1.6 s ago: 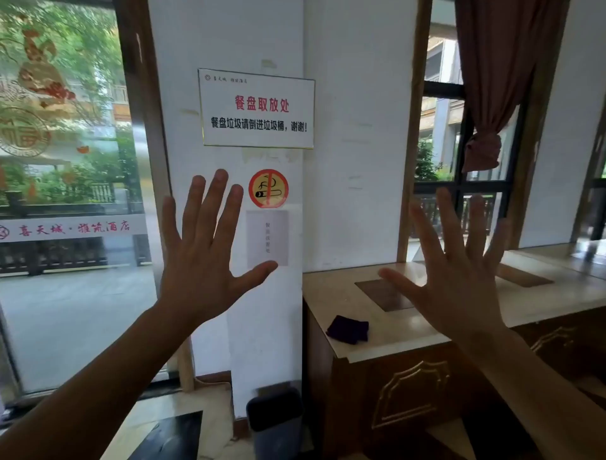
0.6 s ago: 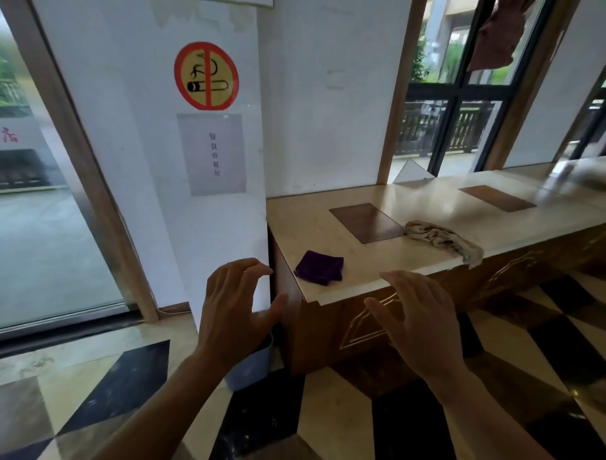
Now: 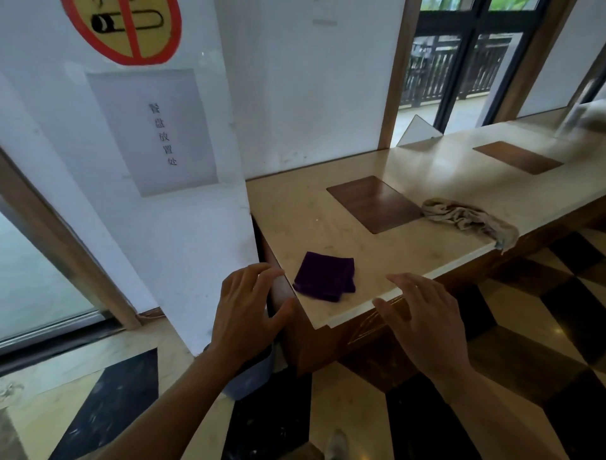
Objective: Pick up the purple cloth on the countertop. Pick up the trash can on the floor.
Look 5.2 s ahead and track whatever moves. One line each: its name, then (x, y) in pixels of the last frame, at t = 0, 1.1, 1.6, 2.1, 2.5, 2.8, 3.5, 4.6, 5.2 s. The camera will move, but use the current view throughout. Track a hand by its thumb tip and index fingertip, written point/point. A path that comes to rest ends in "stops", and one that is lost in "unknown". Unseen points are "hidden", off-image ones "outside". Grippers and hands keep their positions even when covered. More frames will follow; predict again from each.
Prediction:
purple cloth: (325, 276) (326, 280) (324, 267) (301, 206) (275, 229) (228, 260) (163, 272) (274, 385) (269, 386)
gray plastic trash can: (250, 374) (250, 374) (250, 374) (250, 374) (250, 374) (250, 374) (250, 374) (250, 374) (242, 360)
left hand: (293, 299)/(279, 276) (318, 262)/(314, 255) (308, 253)/(311, 247) (280, 194)/(281, 190) (243, 217)/(245, 208) (190, 246)/(193, 236) (131, 262)/(133, 252) (269, 401)/(274, 391) (231, 384)/(226, 385)
right hand: (376, 299)/(389, 278) (341, 264)/(349, 259) (342, 250)/(344, 246) (328, 193)/(331, 186) (309, 206)/(309, 199) (267, 233)/(269, 226) (198, 252)/(204, 241) (280, 381)/(286, 375) (263, 383)/(276, 376)

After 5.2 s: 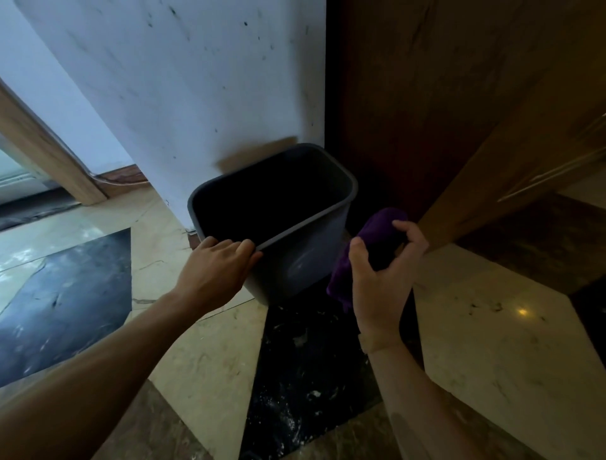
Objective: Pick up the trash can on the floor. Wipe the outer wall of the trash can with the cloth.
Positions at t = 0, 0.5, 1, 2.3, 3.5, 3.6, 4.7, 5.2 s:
purple cloth: (374, 247) (347, 273) (293, 251) (329, 255) (353, 259) (357, 264) (386, 291) (279, 238)
gray plastic trash can: (279, 223) (282, 269) (295, 270) (288, 270) (275, 280) (271, 285) (278, 293) (296, 292)
left hand: (260, 252)/(247, 260) (254, 269)/(243, 287) (244, 268)/(236, 296) (262, 226)/(280, 233) (273, 193)/(277, 213) (295, 173)/(287, 192) (242, 230)/(257, 242) (261, 221)/(279, 238)
right hand: (355, 242)/(393, 220) (315, 278)/(348, 252) (258, 276)/(269, 245) (316, 265)/(326, 249) (344, 270)/(352, 260) (349, 273)/(356, 263) (381, 290)/(380, 278) (276, 253)/(278, 227)

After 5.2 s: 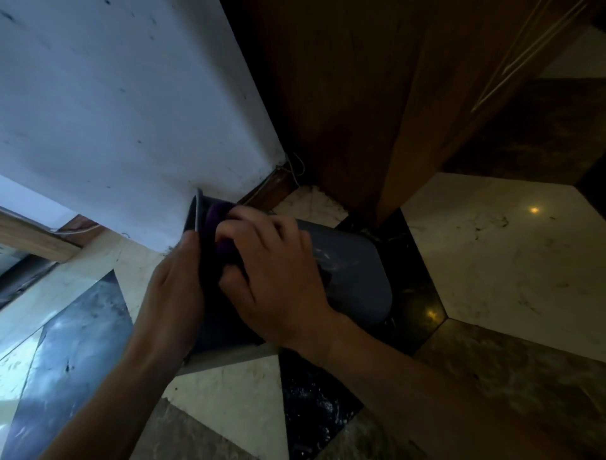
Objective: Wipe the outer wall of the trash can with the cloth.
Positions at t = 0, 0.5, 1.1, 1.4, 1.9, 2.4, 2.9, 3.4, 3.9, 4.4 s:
purple cloth: (227, 242) (336, 235) (215, 245) (304, 234) (364, 244) (380, 258) (371, 277) (300, 264) (258, 265) (354, 269)
gray plastic trash can: (282, 285) (257, 288) (282, 284) (248, 292) (260, 286) (249, 294) (260, 294) (269, 298) stops
left hand: (195, 232)/(232, 240) (169, 235)/(199, 241) (196, 237)/(231, 249) (157, 250)/(196, 261) (198, 175)/(204, 203) (210, 181)/(211, 223) (192, 268)/(211, 278) (209, 275)/(230, 287) (203, 294)/(232, 306) (220, 256)/(237, 247)
right hand: (228, 261)/(223, 230) (338, 243)/(337, 227) (218, 255)/(213, 232) (305, 242)/(303, 228) (365, 253)/(364, 240) (378, 261)/(371, 254) (368, 282)/(364, 274) (298, 280)/(296, 258) (261, 280)/(261, 258) (350, 277)/(354, 263)

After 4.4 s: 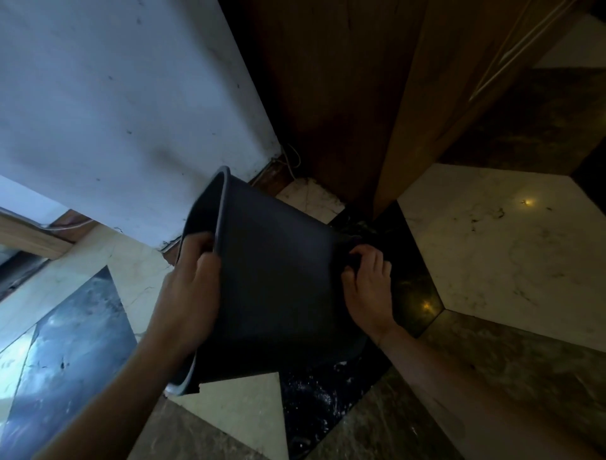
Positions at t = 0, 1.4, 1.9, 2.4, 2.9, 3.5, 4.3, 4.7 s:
purple cloth: (352, 261) (347, 253) (364, 248) (377, 248) (288, 225) (274, 218) (223, 219) (280, 205)
gray plastic trash can: (267, 286) (242, 289) (241, 273) (241, 271) (259, 273) (256, 272) (264, 277) (251, 266)
left hand: (216, 248)/(233, 238) (191, 186)/(199, 204) (191, 160)/(192, 212) (155, 194)/(182, 212) (202, 245)/(227, 244) (163, 246)/(191, 223) (202, 265)/(232, 225) (162, 269)/(188, 226)
right hand: (348, 269)/(352, 255) (343, 258)/(349, 249) (362, 250)/(364, 241) (371, 247)/(371, 237) (272, 236)/(273, 218) (271, 227)/(273, 206) (223, 223)/(224, 203) (285, 218)/(286, 204)

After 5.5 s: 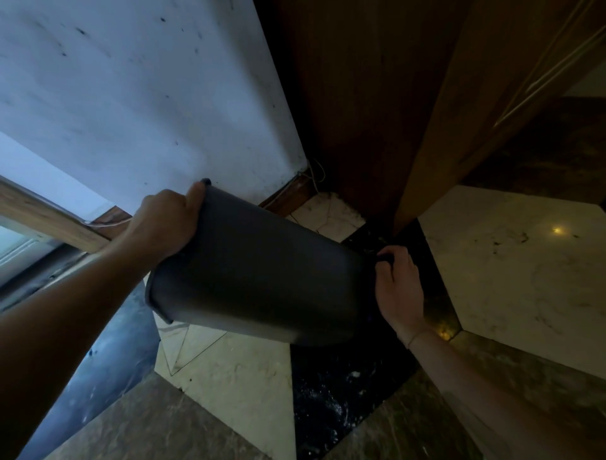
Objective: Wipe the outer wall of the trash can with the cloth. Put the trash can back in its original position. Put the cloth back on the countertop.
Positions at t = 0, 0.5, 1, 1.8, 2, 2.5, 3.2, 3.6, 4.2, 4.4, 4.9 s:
purple cloth: (385, 259) (381, 272) (377, 266) (401, 230) (397, 239) (381, 231) (390, 216) hidden hidden hidden hidden
gray plastic trash can: (256, 273) (241, 327) (282, 296) (290, 269) (284, 271) (270, 231) (270, 231) (264, 218) stops
left hand: (204, 181)/(200, 213) (202, 250)/(195, 287) (233, 268)/(234, 284) (204, 252)/(213, 252) (173, 270)/(170, 249) (187, 280)/(173, 266) (191, 266)/(181, 256) unknown
right hand: (382, 263)/(378, 255) (380, 276)/(374, 267) (372, 271)/(368, 260) (344, 194)/(355, 209) (341, 201)/(352, 214) (338, 182)/(344, 185) (374, 141)/(372, 152) unknown

